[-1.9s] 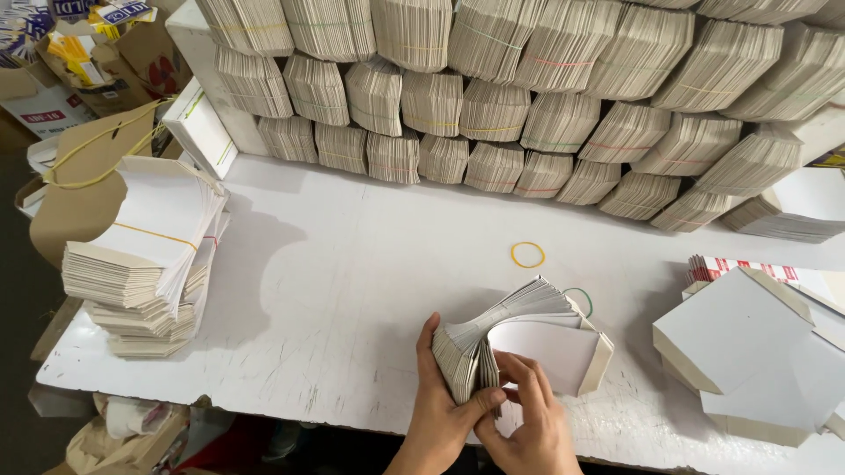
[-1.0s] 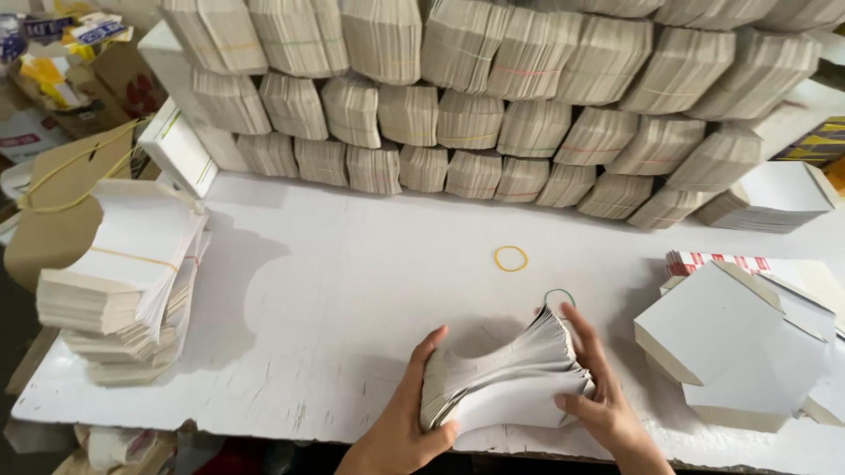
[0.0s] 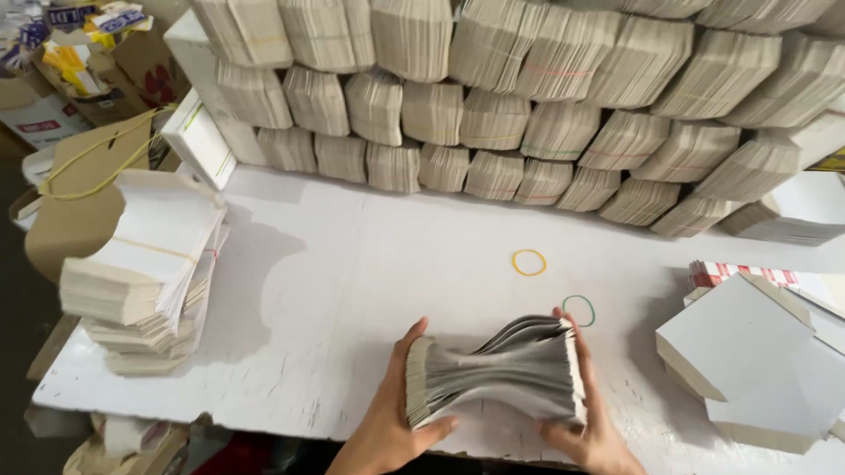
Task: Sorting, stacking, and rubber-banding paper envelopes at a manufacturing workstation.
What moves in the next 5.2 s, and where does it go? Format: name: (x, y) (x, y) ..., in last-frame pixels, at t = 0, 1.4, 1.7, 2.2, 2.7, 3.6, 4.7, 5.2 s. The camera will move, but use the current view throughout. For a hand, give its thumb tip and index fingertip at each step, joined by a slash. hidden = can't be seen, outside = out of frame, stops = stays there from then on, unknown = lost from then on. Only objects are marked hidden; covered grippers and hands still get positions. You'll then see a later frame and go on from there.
stack of paper envelopes: (495, 373) (487, 384) (457, 385) (418, 390) (488, 387) (489, 364) (503, 374) (483, 374)
yellow rubber band: (528, 261) (514, 261) (476, 382) (488, 362) (497, 345) (477, 328) (499, 335) (478, 333)
left hand: (458, 419)/(425, 315) (449, 412)/(412, 320) (447, 421)/(407, 319) (438, 410)/(401, 324) (452, 415)/(435, 347) (477, 409)/(414, 309) (483, 392)/(480, 380) (486, 404)/(463, 342)
right hand: (549, 426)/(564, 317) (532, 254)/(523, 249) (451, 427)/(458, 354) (422, 424)/(395, 343) (573, 465)/(559, 356) (517, 426)/(573, 316) (501, 420)/(528, 384) (511, 406)/(521, 345)

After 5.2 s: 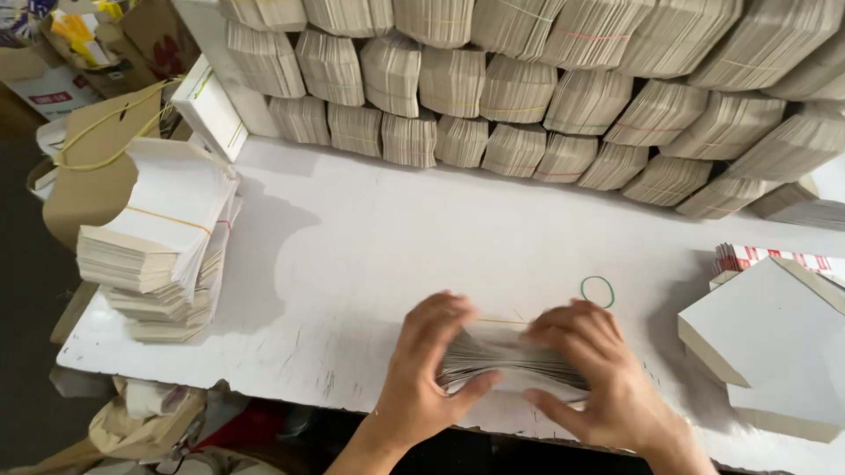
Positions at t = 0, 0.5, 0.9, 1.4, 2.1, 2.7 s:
stack of paper envelopes: (504, 363) (530, 359) (523, 372) (528, 363) (497, 368) (542, 357)
yellow rubber band: (499, 321) (531, 402) (531, 412) (520, 329) (507, 331) (555, 344)
left hand: (506, 393)/(486, 330) (457, 400)/(440, 302) (413, 351)/(450, 297) (417, 343)/(435, 301) (431, 374)/(441, 308) (534, 363)/(517, 331)
right hand: (533, 396)/(544, 334) (679, 395)/(591, 304) (672, 391)/(581, 306) (499, 439)/(493, 368) (524, 378)/(542, 348) (608, 427)/(657, 314)

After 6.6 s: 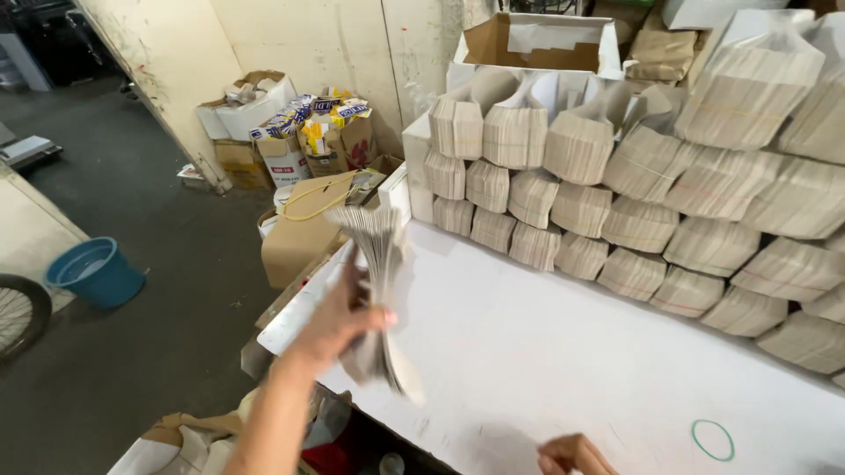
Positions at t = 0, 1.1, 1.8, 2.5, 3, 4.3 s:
stack of paper envelopes: (376, 297) outside outside outside outside (693, 465)
left hand: (394, 323)/(367, 239) outside outside outside unknown

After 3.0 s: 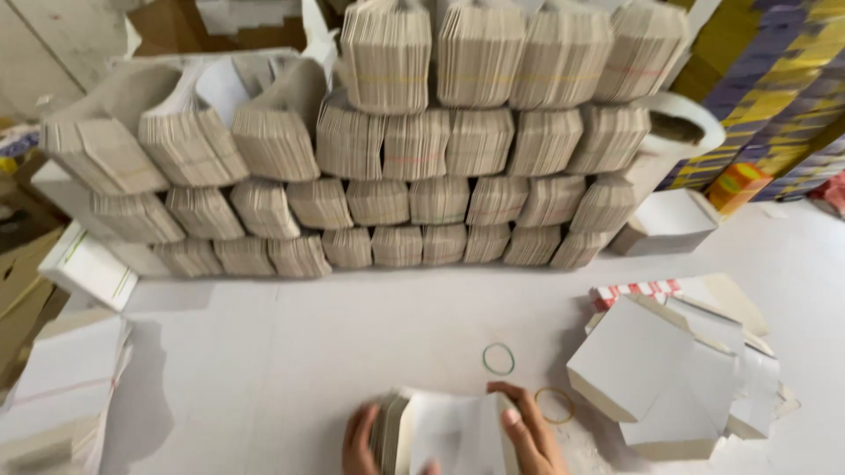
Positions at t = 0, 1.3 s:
stack of paper envelopes: (442, 435) (449, 416)
right hand: (507, 408)/(488, 395) outside/(469, 472)

